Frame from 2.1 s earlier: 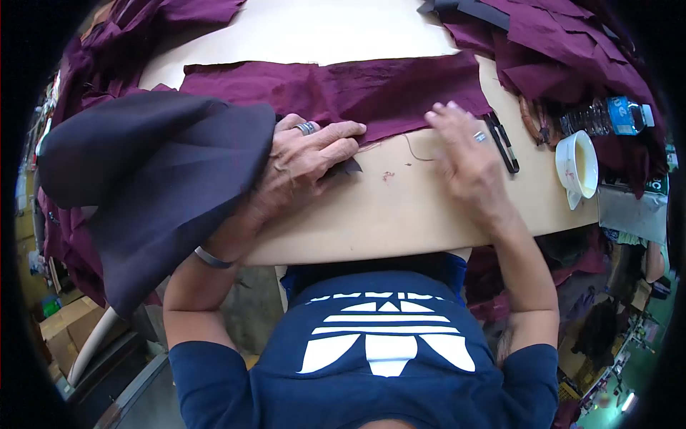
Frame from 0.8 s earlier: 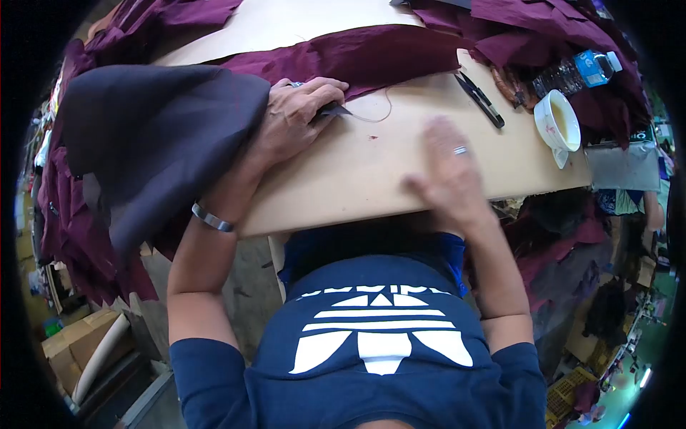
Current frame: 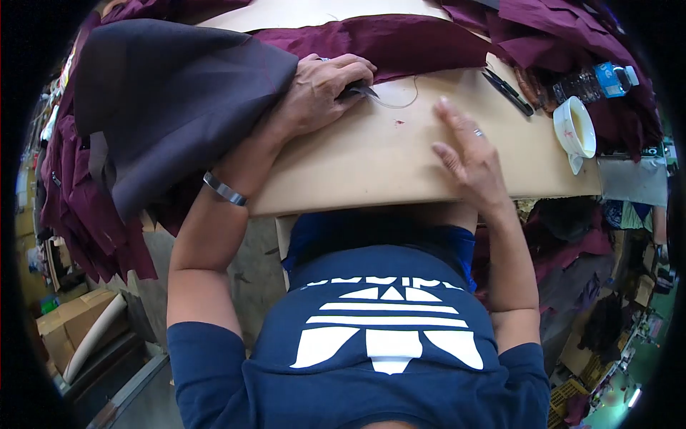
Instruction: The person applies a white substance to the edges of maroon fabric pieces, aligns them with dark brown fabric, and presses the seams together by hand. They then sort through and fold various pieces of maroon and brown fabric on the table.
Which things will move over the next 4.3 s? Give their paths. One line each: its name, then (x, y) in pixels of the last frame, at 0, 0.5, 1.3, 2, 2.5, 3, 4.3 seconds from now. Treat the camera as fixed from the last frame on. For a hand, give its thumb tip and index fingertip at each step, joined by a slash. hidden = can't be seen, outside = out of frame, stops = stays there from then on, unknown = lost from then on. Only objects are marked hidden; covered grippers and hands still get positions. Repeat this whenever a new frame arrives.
maroon fabric piece with dark brown lining: (296, 45) (295, 44) (294, 48) (306, 43) (310, 42) (310, 31) (327, 35)
left hand: (357, 94)/(367, 83) (360, 94)/(368, 84) (351, 104)/(366, 86) (357, 99)/(364, 79) (358, 96)/(365, 78) (357, 82)/(370, 66) (364, 76)/(378, 63)
right hand: (431, 147)/(446, 100) (460, 121)/(473, 88) (457, 135)/(481, 90) (421, 185)/(427, 114) (467, 132)/(483, 85) (318, 245)/(277, 178) (429, 173)/(446, 108)

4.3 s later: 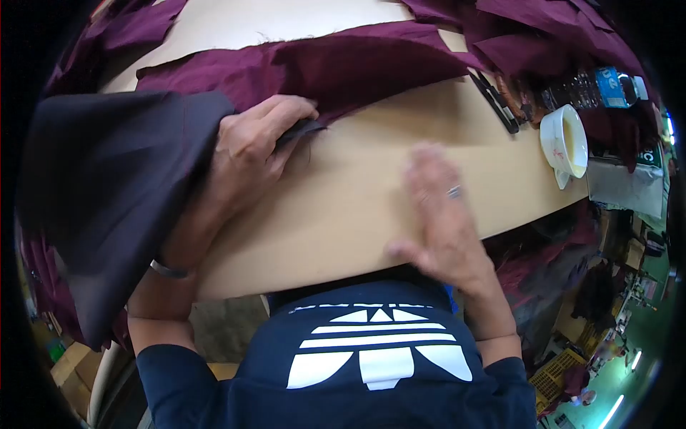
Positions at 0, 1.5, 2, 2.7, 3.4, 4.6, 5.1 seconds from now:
maroon fabric piece with dark brown lining: (238, 88) (251, 107) (244, 112) (239, 112) (231, 110) (240, 111) (251, 108)
left hand: (296, 132)/(310, 113) (309, 165)/(319, 151) (323, 167)/(330, 143) (315, 157)/(319, 124) (317, 138)/(315, 98) (311, 137)/(328, 102) (313, 167)/(315, 134)
right hand: (385, 247)/(405, 161) (556, 169)/(566, 144) (567, 188)/(580, 180) (474, 113)/(467, 89) (456, 112)/(451, 101) (455, 119)/(420, 94) (558, 175)/(568, 142)

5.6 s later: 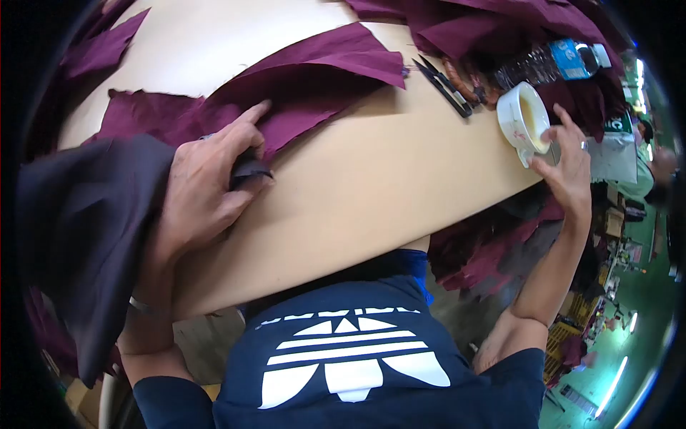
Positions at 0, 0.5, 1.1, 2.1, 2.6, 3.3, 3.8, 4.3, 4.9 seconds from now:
maroon fabric piece with dark brown lining: (184, 129) (177, 136) (182, 135) (172, 154) (171, 162) (175, 158) (171, 155) (117, 177) (107, 145)
left hand: (256, 179)/(246, 153) (257, 179)/(242, 156) (253, 183)/(252, 157) (237, 209)/(232, 200) (238, 208)/(230, 205) (238, 206)/(228, 204) (234, 208)/(237, 196) (195, 187)/(198, 157) unknown
right hand: (538, 158)/(551, 140) (386, 135)/(348, 100) (379, 121)/(370, 97) (339, 157)/(303, 126) (313, 172)/(277, 143) (366, 133)/(328, 109) (384, 122)/(344, 93) (316, 63)/(246, 24) (205, 180)/(243, 41)

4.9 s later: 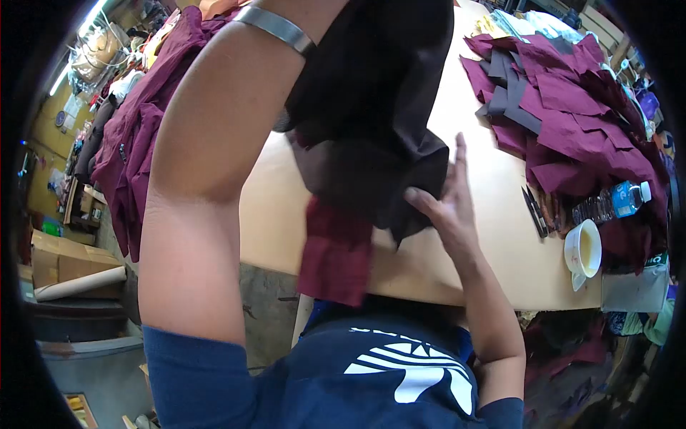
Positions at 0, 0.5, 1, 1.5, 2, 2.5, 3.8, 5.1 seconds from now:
maroon fabric piece with dark brown lining: (359, 134) (346, 147) (336, 157) (354, 157) (402, 151) (377, 170) (393, 175) (395, 175)

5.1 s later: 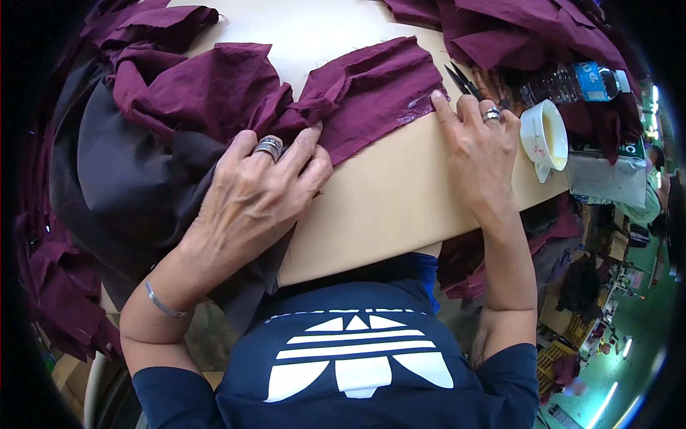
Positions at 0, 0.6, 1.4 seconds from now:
maroon fabric piece with dark brown lining: (230, 120) (226, 123) (224, 136)
left hand: (292, 177)/(314, 145) (284, 201)/(286, 192) (276, 208)/(284, 192)
right hand: (452, 132)/(436, 95) (425, 152)/(404, 115) (405, 174)/(370, 141)

